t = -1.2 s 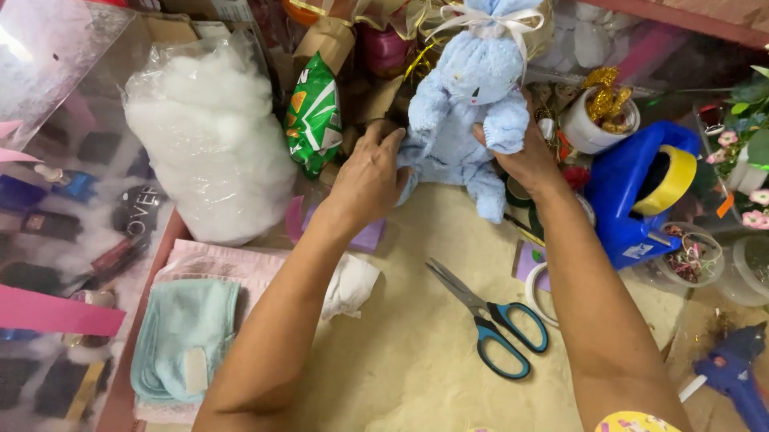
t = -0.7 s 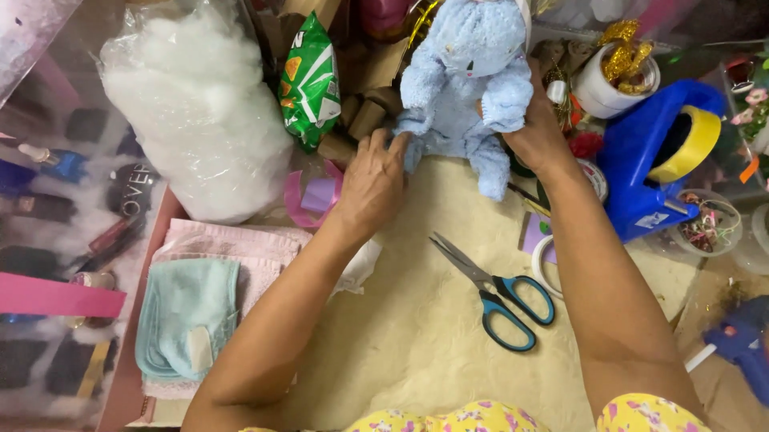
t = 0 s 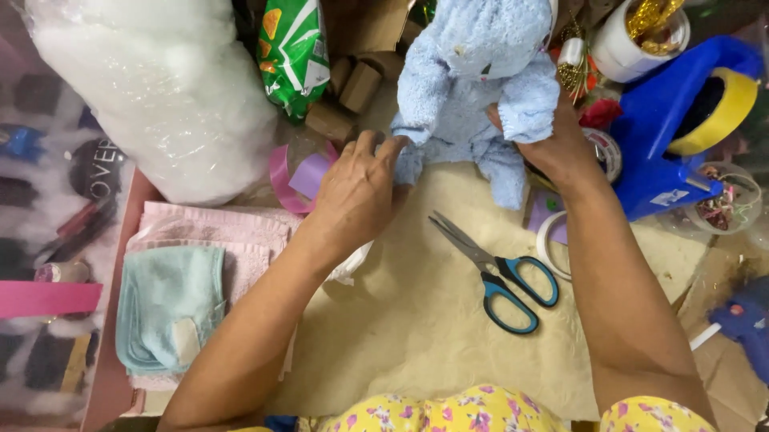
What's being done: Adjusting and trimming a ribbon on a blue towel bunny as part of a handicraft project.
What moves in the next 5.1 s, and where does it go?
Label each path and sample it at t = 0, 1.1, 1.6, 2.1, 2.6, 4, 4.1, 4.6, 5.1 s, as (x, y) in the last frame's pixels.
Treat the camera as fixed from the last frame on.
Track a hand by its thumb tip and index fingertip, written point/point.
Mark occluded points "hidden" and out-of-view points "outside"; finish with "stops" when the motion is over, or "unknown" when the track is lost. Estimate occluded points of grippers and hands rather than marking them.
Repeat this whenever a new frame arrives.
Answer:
large scissors with blue and black handles: (493, 268) (485, 266) (492, 292) stops
yellow and black pencil-like tool: (560, 181) (560, 181) (560, 181) (565, 185) (658, 229) (678, 222) stops
small black scissors: hidden (593, 218) (593, 218) (593, 218) (593, 218) (593, 219) (590, 216) (633, 229) (697, 244)
white tape roll: (559, 245) (559, 245) (559, 245) (568, 252) (593, 289) stops
left hand: (402, 192)/(403, 142) (412, 174)/(415, 122) stops
right hand: (491, 117)/(522, 53) (493, 283)/(489, 253) (543, 274)/(535, 250) (567, 238)/(571, 218) (653, 288)/(644, 269) (591, 239)/(607, 230) (591, 237)/(607, 228) (646, 248)/(647, 242) (694, 255)/(702, 248)

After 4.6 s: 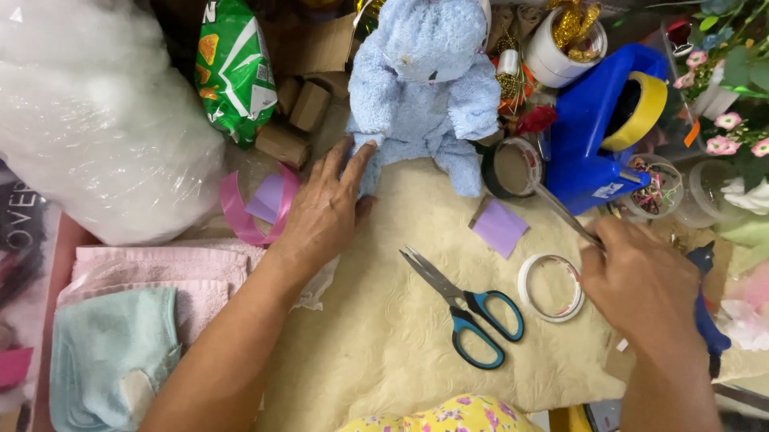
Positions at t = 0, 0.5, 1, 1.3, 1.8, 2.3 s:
small black scissors: (582, 230) (637, 237) (620, 232) (614, 235) (603, 241) (592, 247)
dark green tape roll: (512, 168) (512, 168) (512, 168) (512, 168) (519, 156) (535, 88)
right hand: (595, 245)/(595, 239) (636, 246)/(641, 238) (620, 246)/(633, 238) (583, 221)/(581, 213) (524, 186)/(530, 175) (536, 137)/(545, 102)

